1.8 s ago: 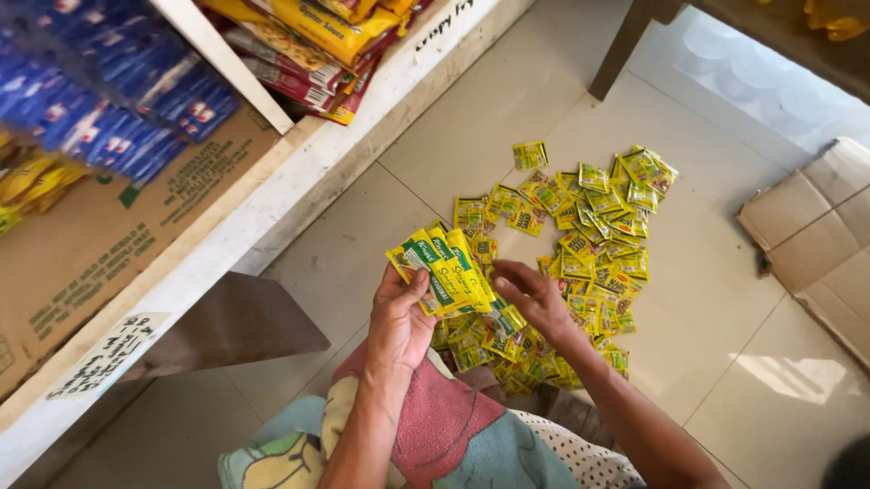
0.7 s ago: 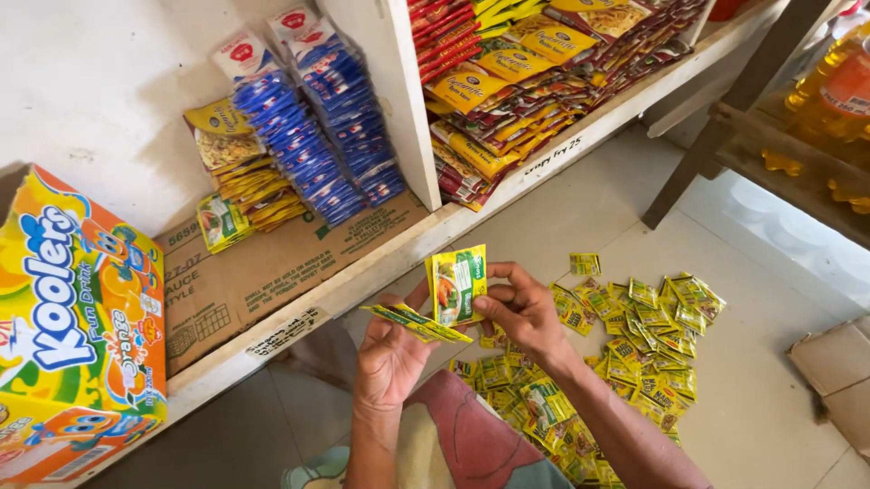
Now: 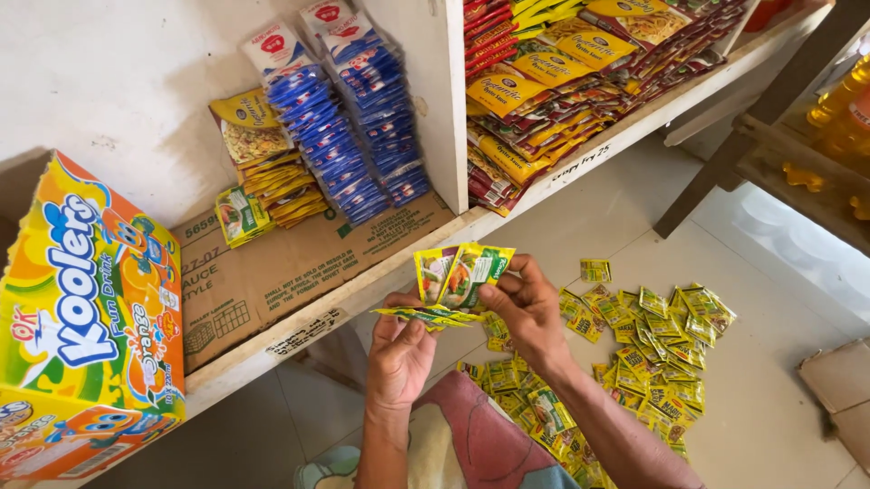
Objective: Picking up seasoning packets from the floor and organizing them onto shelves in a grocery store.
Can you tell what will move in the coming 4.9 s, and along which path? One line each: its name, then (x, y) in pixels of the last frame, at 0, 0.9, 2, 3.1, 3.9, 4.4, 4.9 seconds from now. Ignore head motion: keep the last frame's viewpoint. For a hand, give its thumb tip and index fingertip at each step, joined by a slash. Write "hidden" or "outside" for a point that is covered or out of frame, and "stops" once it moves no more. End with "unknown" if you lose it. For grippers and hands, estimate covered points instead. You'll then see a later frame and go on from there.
bunch of yellow-green Knorr sachets: (428, 315) (401, 308) (342, 311) (186, 234) (208, 223) (212, 221) (135, 235)
small stack of yellow-green Knorr sachets: (465, 276) (458, 272) (407, 286) (346, 276) (348, 272) (351, 273) (287, 279)
left hand: (420, 325)/(415, 306) (408, 314)/(398, 285) (373, 310)/(370, 297) (202, 241)/(177, 227) (236, 231)/(221, 230) (221, 228)/(215, 219) (275, 281)/(257, 254)
right hand: (485, 288)/(488, 266) (475, 286)/(474, 267) (421, 290)/(420, 269) (374, 283)/(373, 248) (384, 301)/(370, 271) (385, 299)/(374, 271) (325, 291)/(314, 249)

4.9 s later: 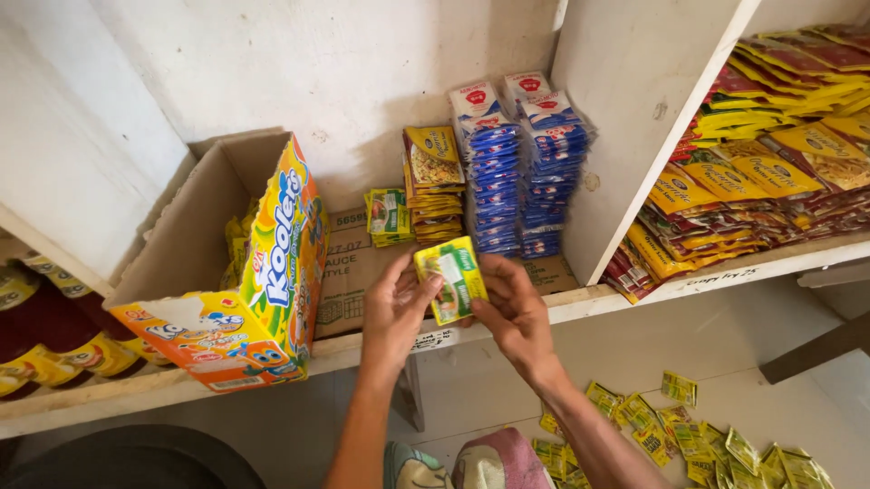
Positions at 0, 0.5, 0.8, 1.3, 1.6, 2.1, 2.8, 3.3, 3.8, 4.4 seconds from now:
small stack of yellow-green Knorr sachets: (451, 280) (392, 242) (372, 199) (391, 210) (391, 207) stops
left hand: (438, 278)/(426, 250) (380, 244)/(355, 213) (360, 187)/(345, 183) (373, 202)/(370, 195) (388, 233)/(384, 188) (391, 228)/(388, 195) (388, 235)/(377, 197) (324, 316)/(270, 312) (284, 315)/(123, 287) (331, 382)/(222, 420)
right hand: (476, 302)/(479, 262) (442, 283)/(427, 245) (458, 237)/(451, 215) (455, 258)/(448, 242) (454, 257)/(448, 241) (450, 259)/(444, 246) (452, 256)/(448, 245) (451, 265)/(452, 256) (440, 342)/(423, 339) (388, 340)/(380, 326)

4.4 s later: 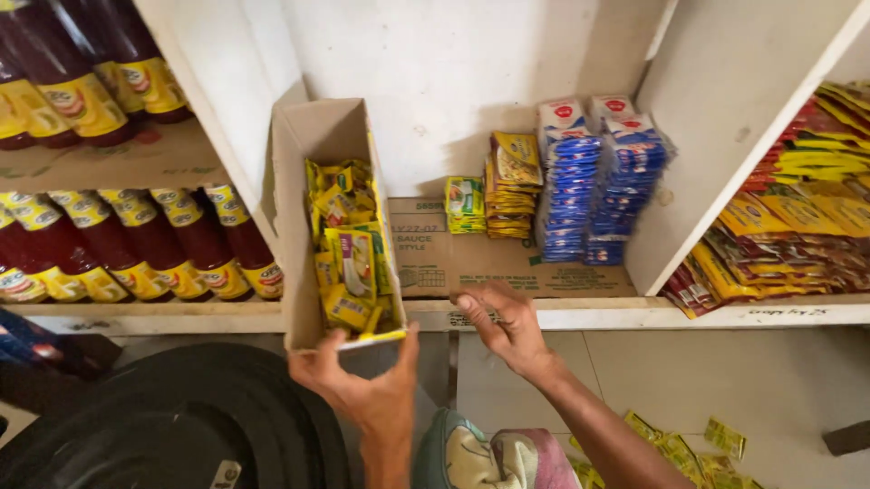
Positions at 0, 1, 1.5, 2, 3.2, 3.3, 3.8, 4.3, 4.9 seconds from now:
open orange Koolers carton of sachets: (340, 231) (371, 270) (358, 271) (355, 272) (394, 288) (391, 285) (359, 263) (369, 253) (350, 227)
purple- and green-label Knorr sachets: hidden hidden (389, 303) (374, 350) (408, 368) (404, 364) (364, 341) (505, 249) (526, 279)
left hand: (410, 329)/(333, 333) (425, 381)/(388, 411) (438, 380)/(392, 406) (431, 383)/(392, 414) (438, 418)/(421, 429) (436, 418)/(418, 426) (402, 387)/(364, 383) (432, 347)/(349, 327) (399, 282)/(322, 250)
right hand: (462, 303)/(456, 291) (427, 327)/(439, 275) (397, 367)/(416, 348) (420, 365)/(420, 350) (451, 386)/(453, 378) (447, 383)/(451, 379) (413, 352)/(414, 340) (539, 261)/(545, 255) (559, 267)/(554, 270)

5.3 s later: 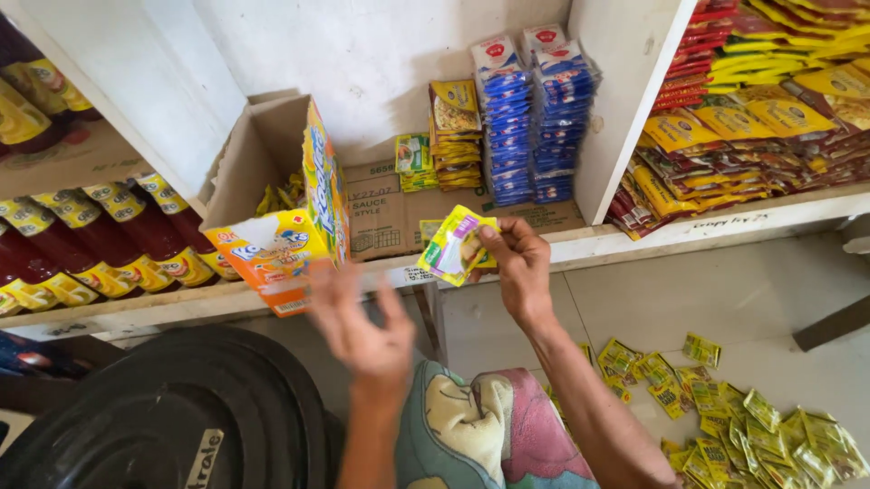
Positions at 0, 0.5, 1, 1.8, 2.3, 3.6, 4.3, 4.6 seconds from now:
purple- and green-label Knorr sachets: (458, 244) (443, 257) (405, 272) (431, 278) (392, 189) (409, 151) hidden hidden
left hand: (378, 270)/(332, 252) (419, 273)/(410, 270) (415, 292)/(398, 282) (434, 293)/(430, 282) (388, 197)/(381, 189) (401, 149)/(395, 137) (455, 280)/(422, 276) (577, 368)/(576, 340)
right hand: (487, 227)/(483, 227) (471, 252)/(464, 236) (499, 235)/(511, 207) (458, 278)/(470, 254) (496, 236)/(500, 228) (491, 240)/(496, 228) (548, 395)/(550, 388) outside

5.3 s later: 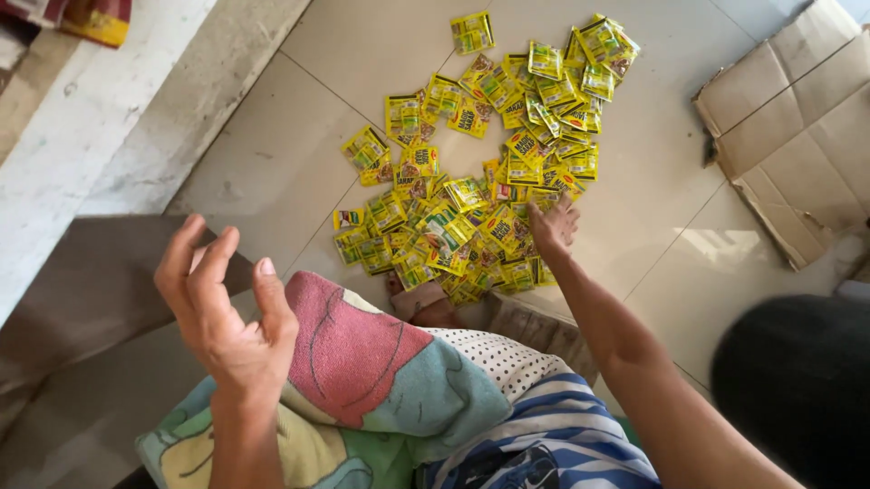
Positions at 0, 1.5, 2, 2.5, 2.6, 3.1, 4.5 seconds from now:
pair of yellow-green Knorr sachets: (446, 228) (428, 198) (327, 251) hidden hidden hidden hidden
left hand: (261, 260)/(230, 239) (272, 270)/(242, 244) (350, 261)/(324, 214) (338, 254)/(308, 211) (335, 257)/(286, 206) (326, 260)/(302, 224) (327, 252)/(313, 229)
right hand: (526, 207)/(563, 188) (465, 199)/(476, 197) (427, 208)/(416, 195) (392, 216)/(374, 182) (394, 217)/(381, 182) (408, 235)/(410, 211) (383, 239)/(394, 223)

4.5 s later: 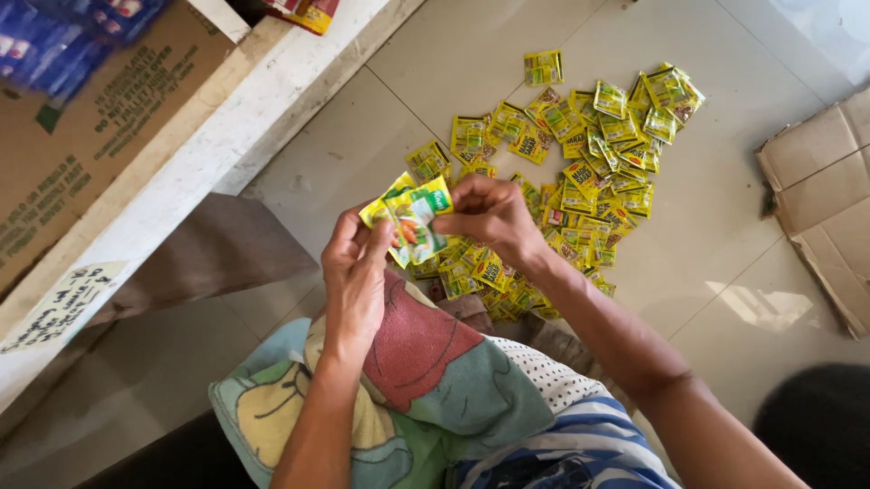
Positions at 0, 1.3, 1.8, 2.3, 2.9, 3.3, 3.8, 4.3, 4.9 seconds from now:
pair of yellow-green Knorr sachets: (409, 220) (389, 228) (391, 234) stops
pile of small yellow seasoning sachets: (560, 183) (560, 183) (560, 183) (541, 181) (536, 179) (530, 177) (517, 174) (503, 173) (514, 191)
left hand: (395, 224)/(386, 203) (391, 230)/(378, 209) (390, 234)/(374, 213) (391, 241)/(377, 217) (388, 240)/(374, 218) (385, 237)/(371, 215) (382, 241)/(369, 219) (383, 238)/(368, 213) (386, 236)/(371, 211)
right hand: (441, 225)/(452, 213) (504, 190)/(513, 189) (460, 249)/(462, 229) (473, 225)/(493, 220) (551, 206)/(564, 205) (551, 208)/(553, 212) (499, 258)/(500, 254) (485, 226)/(479, 206) (490, 238)/(490, 219)

